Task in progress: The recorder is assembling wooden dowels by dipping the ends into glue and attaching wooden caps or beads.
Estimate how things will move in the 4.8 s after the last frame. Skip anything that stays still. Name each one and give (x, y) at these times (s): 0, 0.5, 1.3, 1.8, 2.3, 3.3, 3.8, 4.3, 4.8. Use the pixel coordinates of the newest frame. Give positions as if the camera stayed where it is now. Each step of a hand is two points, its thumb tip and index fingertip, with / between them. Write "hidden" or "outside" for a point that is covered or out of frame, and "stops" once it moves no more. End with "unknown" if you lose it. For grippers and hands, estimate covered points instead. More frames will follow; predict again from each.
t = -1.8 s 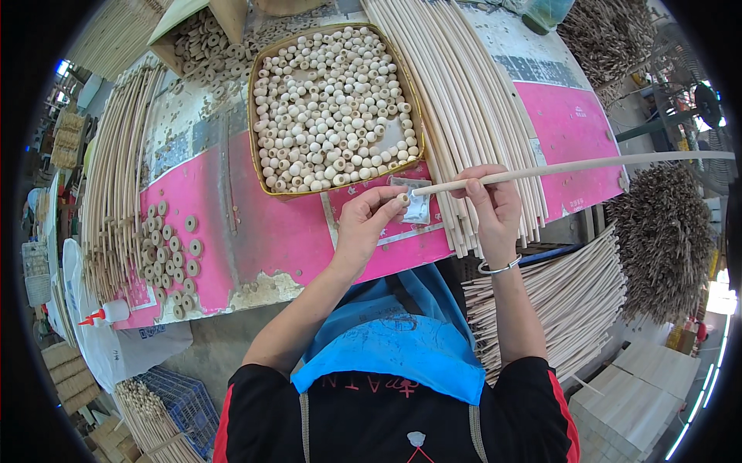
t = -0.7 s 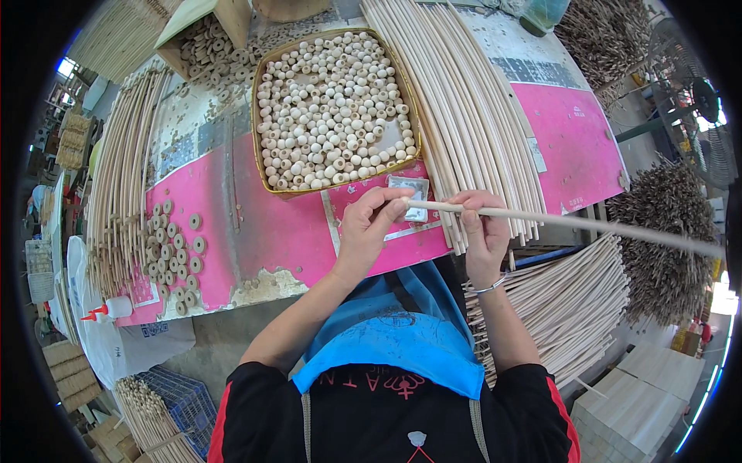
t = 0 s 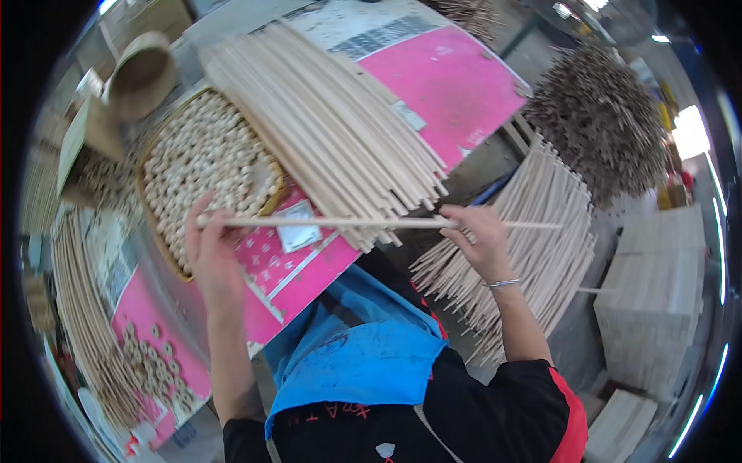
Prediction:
long wooden dowel: (383, 222) (382, 243) hidden hidden hidden hidden hidden hidden hidden
round wooden bead: (203, 221) (238, 156) hidden hidden hidden hidden hidden hidden hidden
long wooden dowel: hidden hidden hidden hidden hidden hidden (376, 74) (374, 79) (426, 112)
round wooden bead: hidden hidden hidden hidden hidden hidden (279, 254) (281, 255) (292, 231)
left hand: (216, 213)/(213, 193) (256, 160)/(262, 136) (287, 243)/(292, 221) (220, 205)/(224, 185) (223, 201)/(226, 181) (227, 198)/(225, 189) (275, 256)/(279, 247) (278, 255)/(284, 245) (284, 234)/(292, 225)
right hand: (445, 233)/(449, 214) (434, 280)/(428, 275) (402, 171)/(403, 156) (386, 166)/(388, 161) (468, 153)/(468, 148) (359, 166)/(355, 162) (305, 202)/(309, 199) (306, 213)/(309, 210) (329, 189)/(324, 189)

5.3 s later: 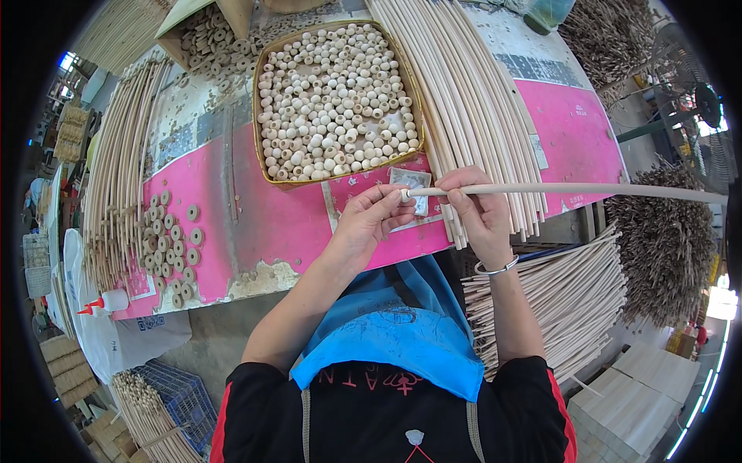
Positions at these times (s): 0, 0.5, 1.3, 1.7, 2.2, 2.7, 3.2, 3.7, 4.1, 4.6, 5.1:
long wooden dowel: (568, 189) (569, 236) (488, 236) (452, 237) (474, 243) hidden hidden hidden hidden hidden hidden
round wooden bead: (405, 194) (402, 201) (369, 171) (302, 135) hidden hidden hidden hidden hidden hidden hidden
long wooden dowel: hidden hidden hidden hidden hidden hidden hidden (530, 103) (560, 122) (542, 110) (579, 161)
round wooden bead: hidden hidden hidden hidden hidden hidden hidden hidden (383, 173) (384, 201) (398, 188)
left hand: (395, 191)/(405, 189) (395, 198)/(403, 195) (382, 175)/(383, 157) (298, 137)/(313, 124) (427, 105)/(435, 87) (411, 182)/(421, 166) (360, 153)/(368, 134) (384, 135)/(378, 127) (382, 174)/(387, 166) (381, 201)/(388, 195) (395, 186)/(402, 181)
right hand: (451, 193)/(446, 187) (443, 211)/(440, 205) (476, 262)/(473, 246) (497, 280)/(502, 267) (499, 302)/(495, 295) (587, 282)/(597, 281) (507, 187)/(513, 180) (517, 165)/(514, 153) (432, 169)/(434, 164) (433, 176)/(433, 173) (483, 171)/(476, 165)

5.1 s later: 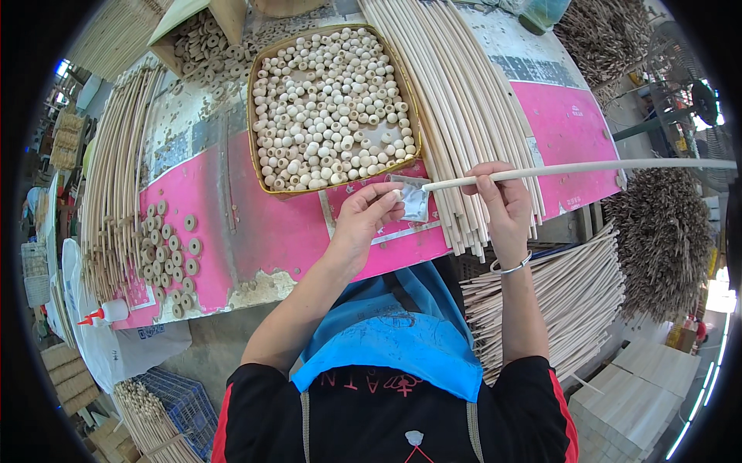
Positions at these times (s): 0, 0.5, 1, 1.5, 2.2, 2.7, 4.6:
long wooden dowel: (577, 167) (571, 190) (562, 236) (539, 242) (471, 251) (572, 290) hidden
round wooden bead: (397, 194) (405, 201) (400, 205) (397, 191) (357, 128) (629, 234) hidden
left hand: (393, 193)/(400, 187) (397, 198)/(407, 194) (394, 200)/(404, 197) (415, 196)/(410, 166) (347, 103)/(365, 108) (439, 196)/(449, 175) (392, 213)/(394, 200)
right hand: (481, 177)/(475, 171) (468, 191)/(460, 186) (455, 216)/(452, 212) (460, 213)/(449, 202) (495, 292)/(493, 287) (557, 299)/(555, 295) (426, 183)/(431, 182)

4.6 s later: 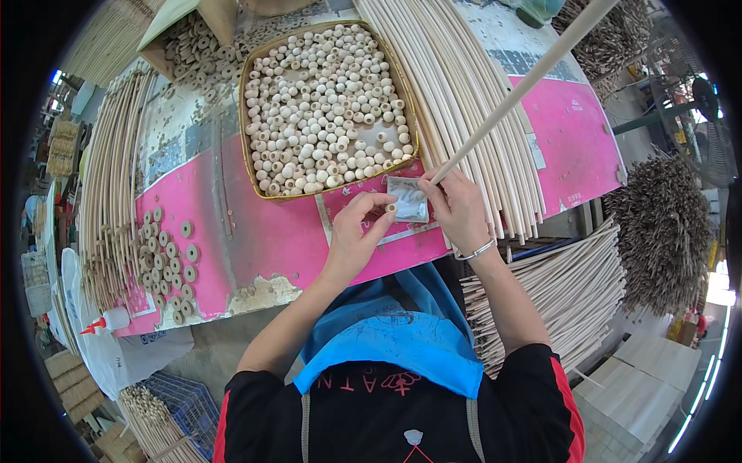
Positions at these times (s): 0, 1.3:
long wooden dowel: (518, 93) (566, 180)
round wooden bead: (391, 208) (410, 198)
left hand: (391, 215)/(392, 200) (406, 202)/(412, 192)
right hand: (424, 183)/(429, 181) (465, 184)/(452, 183)

